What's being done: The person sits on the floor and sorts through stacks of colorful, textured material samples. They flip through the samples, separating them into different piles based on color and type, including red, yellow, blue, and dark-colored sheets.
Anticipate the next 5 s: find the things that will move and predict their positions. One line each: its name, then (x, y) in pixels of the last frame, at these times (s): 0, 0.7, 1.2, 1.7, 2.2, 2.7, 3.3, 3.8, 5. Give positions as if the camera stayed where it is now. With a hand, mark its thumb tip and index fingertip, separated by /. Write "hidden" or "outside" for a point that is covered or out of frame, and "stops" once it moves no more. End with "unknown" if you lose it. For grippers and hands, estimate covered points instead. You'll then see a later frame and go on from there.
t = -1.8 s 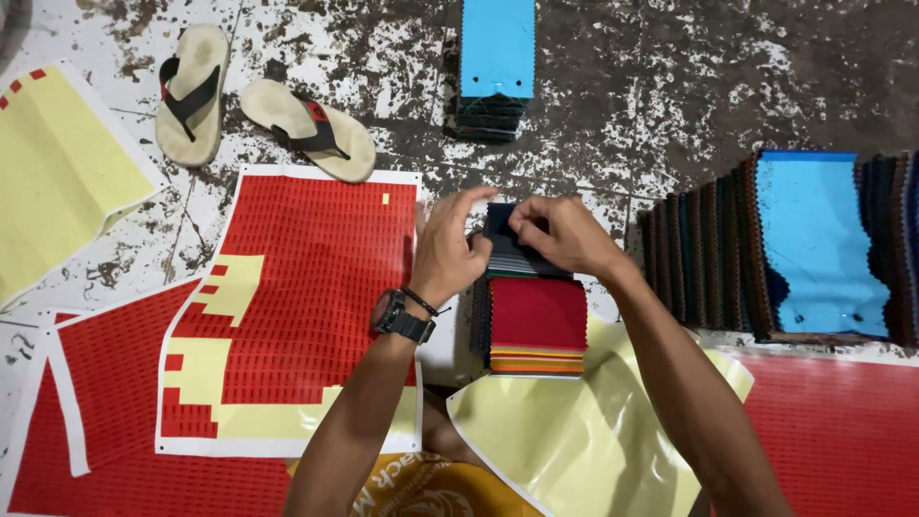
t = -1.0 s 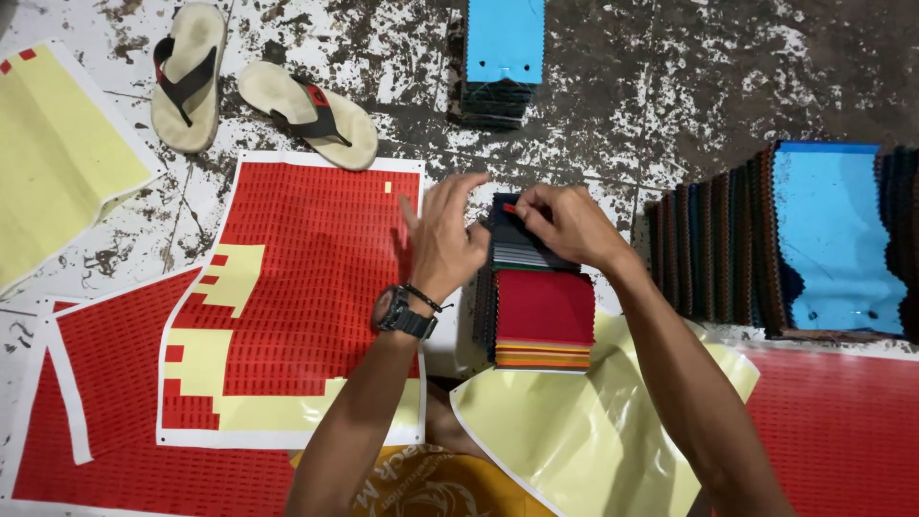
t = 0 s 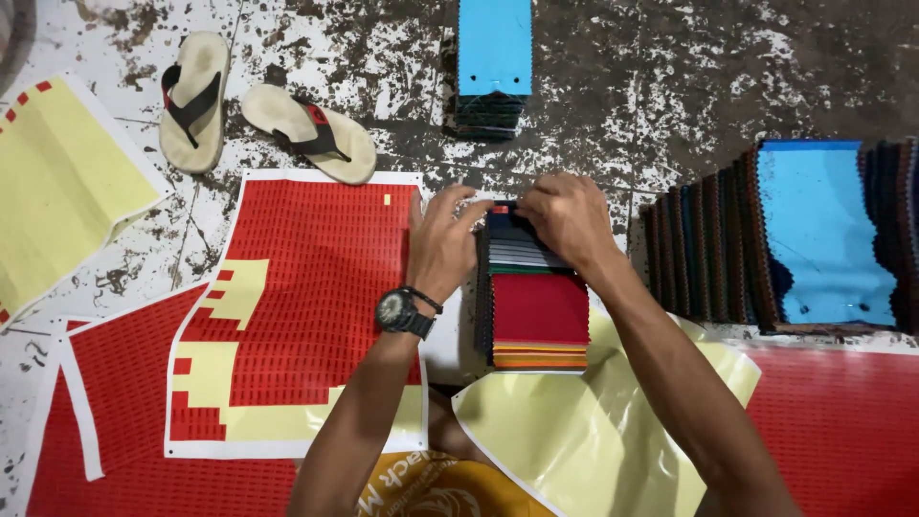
small red sticker: hidden hidden hidden hidden (463, 213) (497, 226) (502, 213) (505, 212) hidden
left hand: (461, 227)/(491, 204) (468, 226)/(488, 182) (453, 228)/(480, 213) (471, 228)/(496, 217) (449, 216)/(455, 181) (478, 219)/(494, 176) (465, 214)/(483, 187) (472, 230)/(495, 219) (459, 218)/(474, 205)
right hand: (521, 208)/(530, 211) (511, 228)/(508, 228) (513, 216)/(506, 215) (525, 218)/(524, 200) (530, 239)/(530, 237) (511, 233)/(507, 232) (516, 220)/(513, 222) (515, 218)/(513, 219) (522, 215)/(529, 220)

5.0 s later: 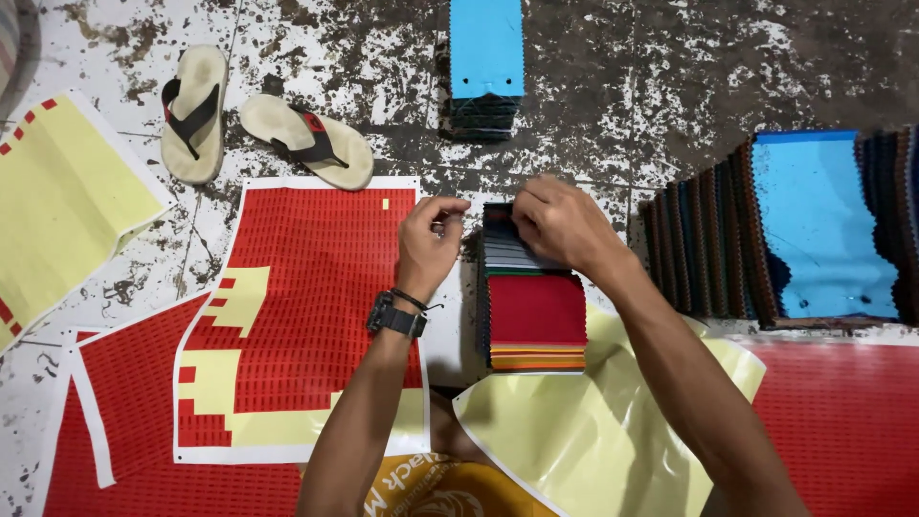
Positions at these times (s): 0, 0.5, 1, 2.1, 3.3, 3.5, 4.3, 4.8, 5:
left hand: (455, 220)/(468, 207) (498, 179)/(504, 174) (461, 217)/(472, 210) (461, 211)/(475, 201) (502, 166)/(518, 158) (456, 166)/(465, 154) (473, 222)/(492, 218) (466, 222)/(488, 200) (482, 219)/(507, 207)
right hand: (517, 215)/(524, 220) (504, 234)/(498, 236) (509, 216)/(508, 219) (525, 199)/(535, 211) (505, 234)/(499, 232) (511, 227)/(505, 227) (510, 226)/(510, 223) (519, 215)/(522, 210) (528, 234)/(530, 228)

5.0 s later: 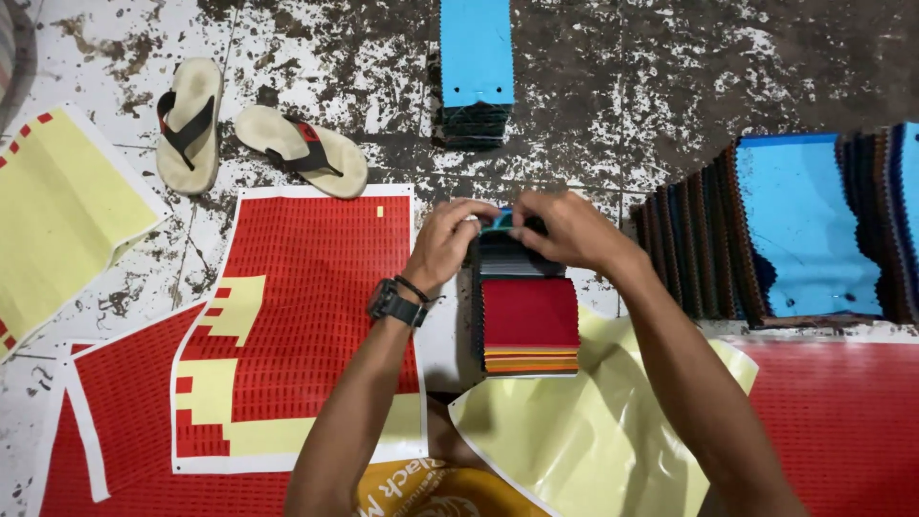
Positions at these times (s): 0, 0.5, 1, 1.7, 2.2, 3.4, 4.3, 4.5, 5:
multicolor fabric swatch bundle with blue cover: (526, 290) (527, 289) (525, 286) (525, 288) (530, 286) (533, 331) (520, 274) (524, 275) (529, 288)
left hand: (475, 225)/(499, 213) (486, 232)/(497, 222) (482, 272)/(487, 217) (499, 245)/(486, 222) (515, 239)/(507, 224) (490, 342)/(534, 286) (492, 259)/(495, 176) (501, 221)/(486, 176) (512, 246)/(490, 176)
right hand: (521, 239)/(523, 233) (543, 274)/(479, 204) (514, 247)/(492, 194) (515, 184)/(504, 178) (555, 385)/(565, 384) (545, 377)/(532, 348) (535, 269)/(539, 213) (550, 238)/(555, 197) (539, 278)/(546, 235)

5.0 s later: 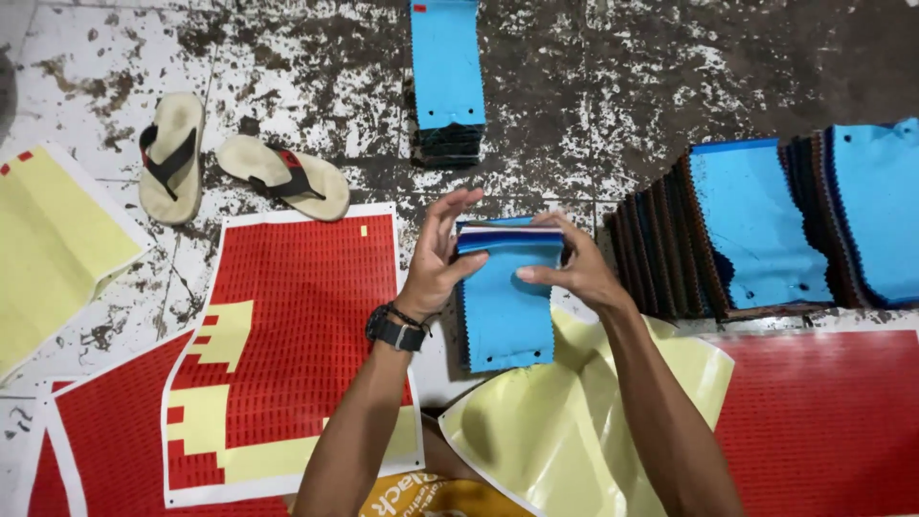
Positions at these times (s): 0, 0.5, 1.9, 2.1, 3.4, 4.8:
multicolor fabric swatch bundle with blue cover: (507, 294) (513, 302) (522, 94) (508, 96) (503, 96) (508, 106)
stack of fabric swatches with blue cover: (486, 242) (486, 242) (486, 242) (486, 242) (486, 242) (499, 290)
left hand: (488, 256)/(464, 191) (504, 321)/(457, 244) (512, 153)/(501, 160) (500, 151)/(485, 174) (494, 153)/(475, 168) (478, 222)/(476, 224)
right hand: (517, 285)/(522, 244) (536, 261)/(532, 241) (528, 44)/(525, 68) (509, 46)/(511, 78) (519, 57)/(529, 63) (521, 234)/(525, 220)

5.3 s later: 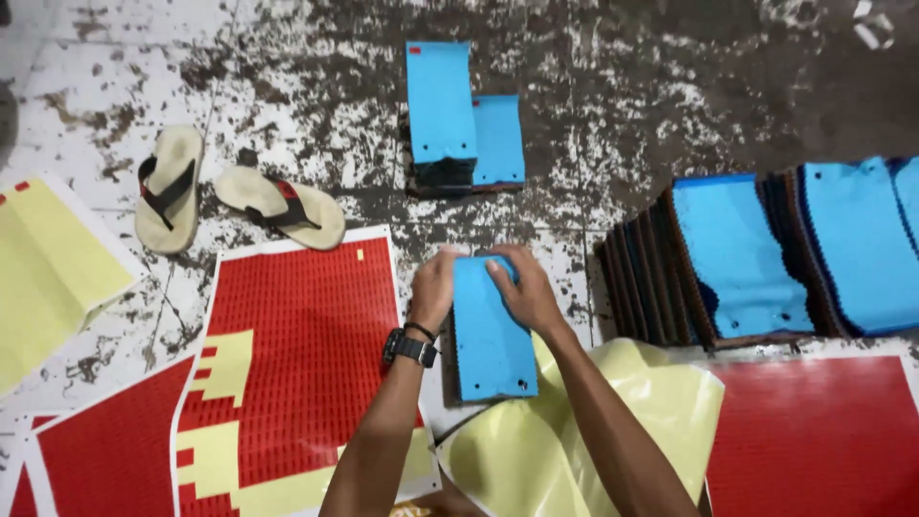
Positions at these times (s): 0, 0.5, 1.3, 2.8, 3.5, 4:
left hand: (451, 246)/(468, 256) (470, 253)/(474, 255) (455, 249)/(465, 250) (484, 299)/(488, 261) (422, 288)/(420, 294) (627, 444)/(637, 443)
right hand: (489, 267)/(486, 252) (493, 262)/(486, 252) (504, 240)/(508, 233) (491, 300)/(487, 258) (550, 288)/(550, 286) (701, 453)/(706, 443)

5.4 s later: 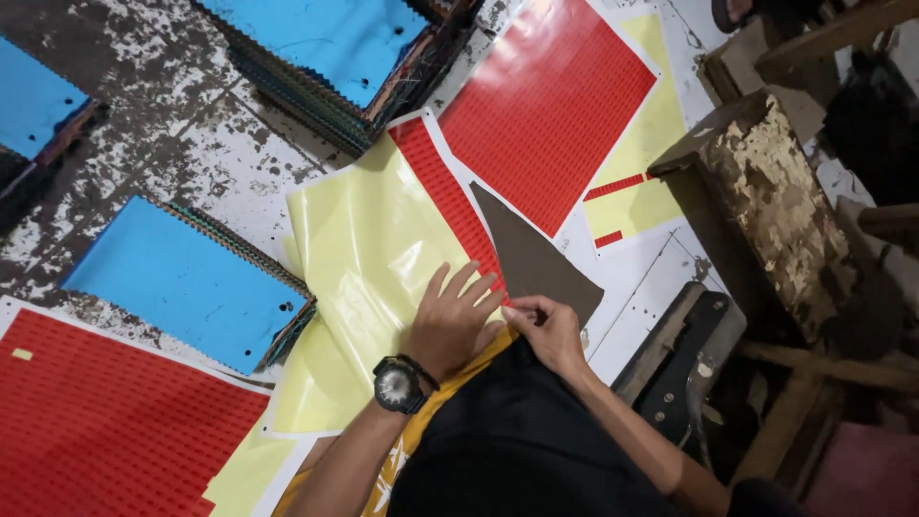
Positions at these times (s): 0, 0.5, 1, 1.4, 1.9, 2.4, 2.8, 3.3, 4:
left hand: (502, 323)/(501, 293) (497, 321)/(501, 295) (507, 300)/(503, 297) (498, 307)/(501, 282) (506, 309)/(494, 269) (492, 311)/(491, 267) (486, 310)/(484, 263) (500, 304)/(486, 261) (505, 308)/(484, 266)

